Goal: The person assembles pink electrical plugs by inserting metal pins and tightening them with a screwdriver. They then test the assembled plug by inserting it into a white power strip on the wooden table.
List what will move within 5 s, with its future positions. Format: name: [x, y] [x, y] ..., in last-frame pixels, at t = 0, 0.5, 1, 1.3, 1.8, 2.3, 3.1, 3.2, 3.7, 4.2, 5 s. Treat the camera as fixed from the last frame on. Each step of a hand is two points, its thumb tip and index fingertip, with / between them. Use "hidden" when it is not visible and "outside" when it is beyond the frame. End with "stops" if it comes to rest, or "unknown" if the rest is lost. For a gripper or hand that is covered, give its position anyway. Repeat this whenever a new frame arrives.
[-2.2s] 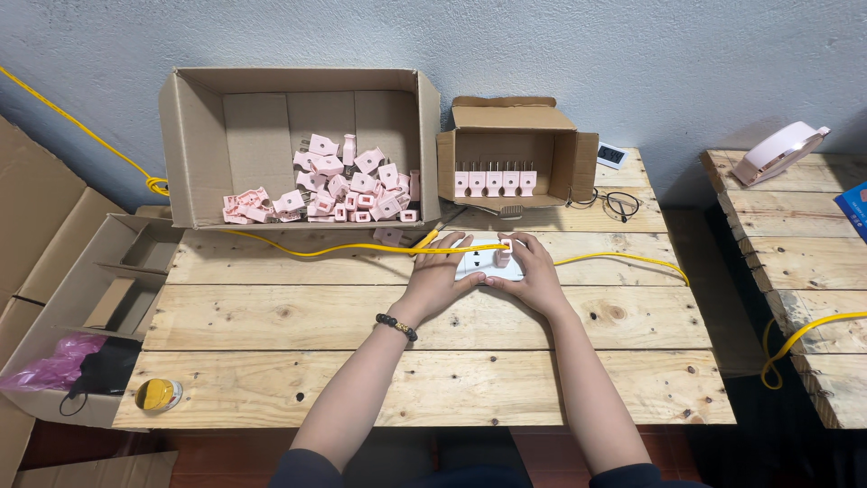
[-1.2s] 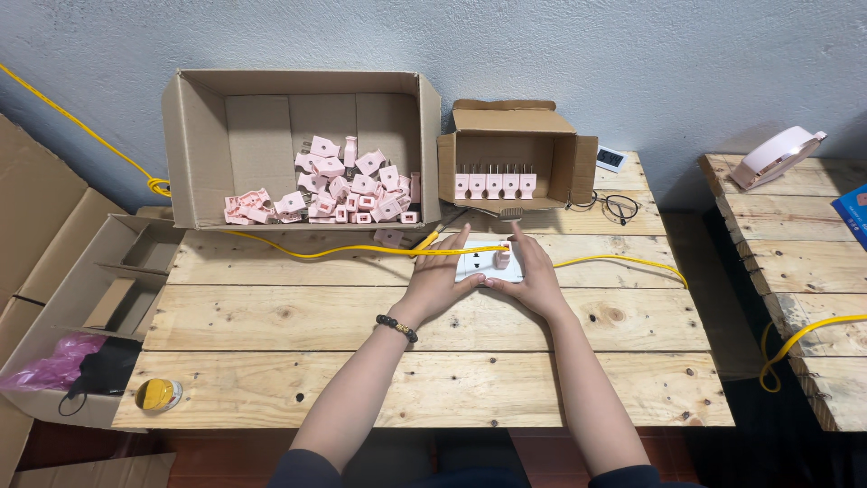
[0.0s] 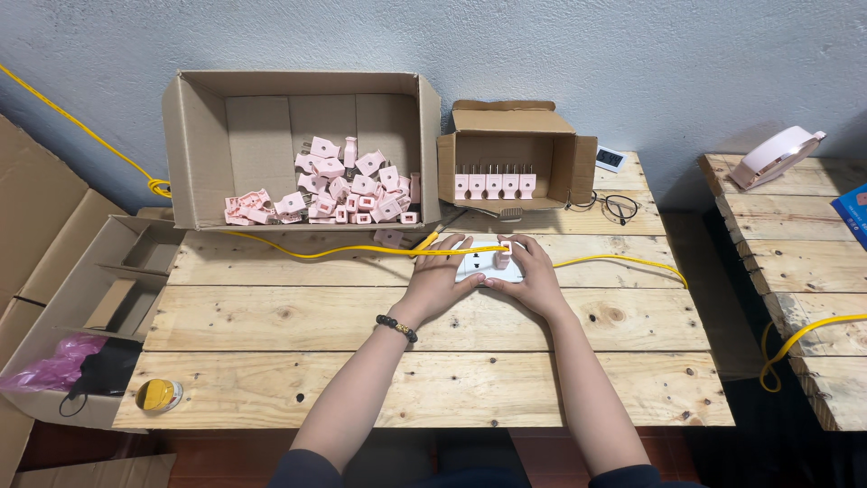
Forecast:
right hand: [483, 282]/[495, 236] [482, 282]/[496, 236] [482, 282]/[495, 235] [483, 282]/[496, 234] [483, 283]/[502, 226] [482, 281]/[508, 221] [485, 281]/[525, 216] [483, 282]/[504, 224] [483, 282]/[507, 222] [481, 282]/[494, 234] [482, 282]/[496, 234]

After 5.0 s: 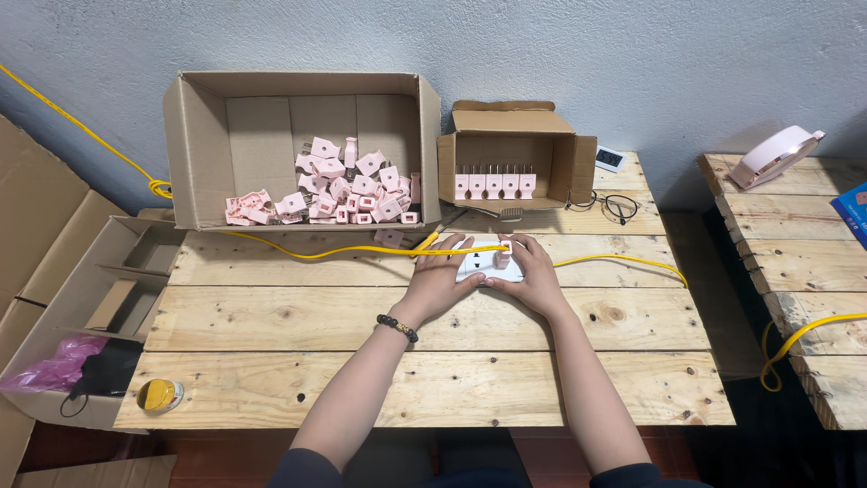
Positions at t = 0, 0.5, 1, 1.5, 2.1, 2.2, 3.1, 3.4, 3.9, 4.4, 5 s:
left hand: [482, 276]/[471, 242] [482, 277]/[470, 242] [484, 275]/[467, 227] [484, 275]/[465, 225] [483, 276]/[469, 236] [484, 276]/[467, 228] [484, 275]/[471, 233] [482, 276]/[471, 242] [483, 276]/[472, 241] [485, 275]/[466, 225] [483, 276]/[468, 228]
right hand: [482, 282]/[496, 234] [483, 283]/[496, 234] [483, 282]/[498, 233] [483, 282]/[498, 235] [483, 282]/[497, 233] [484, 282]/[503, 228] [483, 282]/[501, 228] [483, 281]/[496, 235] [482, 282]/[495, 234] [484, 281]/[513, 219] [484, 281]/[511, 219]

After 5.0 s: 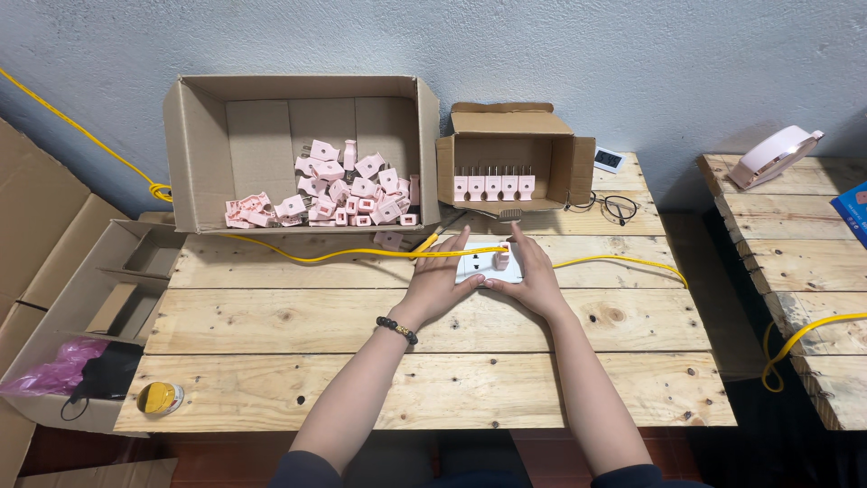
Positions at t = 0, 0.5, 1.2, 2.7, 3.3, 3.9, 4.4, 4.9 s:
white power strip socket: [486, 259] [486, 259] [486, 259] [582, 260] stops
yellow-handled screwdriver: [432, 239] [432, 239] [432, 239] [432, 239] [432, 239] [435, 238] [437, 243] [448, 247]
left hand: [483, 277]/[467, 230] [481, 278]/[469, 241] [483, 278]/[472, 241] [451, 256]/[479, 239] [475, 259]/[493, 250] [447, 238]/[450, 242] [434, 250]/[442, 228] [455, 249]/[447, 239]
right hand: [484, 282]/[510, 220] [483, 283]/[495, 237] [484, 284]/[497, 240] [566, 268]/[616, 257] [498, 232]/[494, 241] [508, 238]/[501, 229] [506, 237]/[493, 227] [506, 239]/[492, 228]

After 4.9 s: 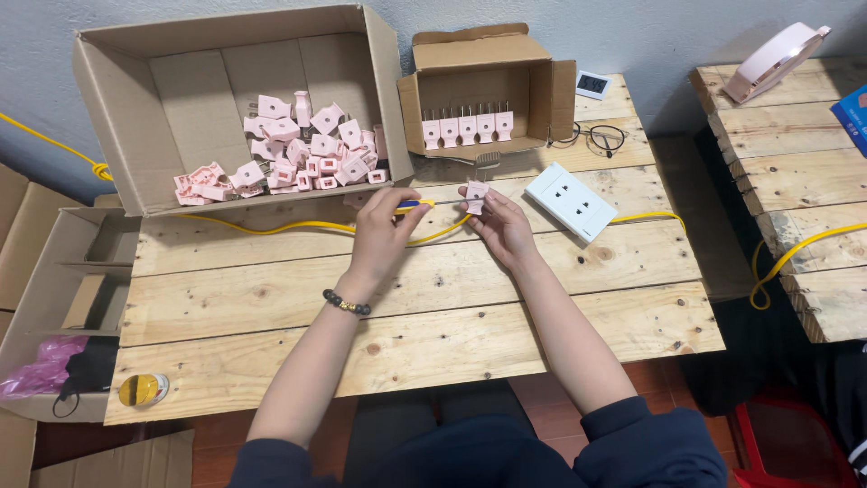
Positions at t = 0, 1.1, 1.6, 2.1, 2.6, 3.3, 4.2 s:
yellow-handled screwdriver: [423, 203] [417, 213] [420, 221] [420, 221] [416, 221] [425, 219] [428, 226]
left hand: [428, 207]/[418, 197] [406, 222]/[413, 213] [410, 231]/[418, 227] [410, 229]/[419, 225] [409, 227]/[417, 217] [421, 228]/[422, 212] [424, 235]/[427, 220]
right hand: [484, 189]/[469, 178] [477, 201]/[468, 189] [479, 204]/[465, 192] [471, 207]/[464, 193] [470, 209]/[472, 190] [480, 192]/[474, 180] [485, 198]/[474, 180]

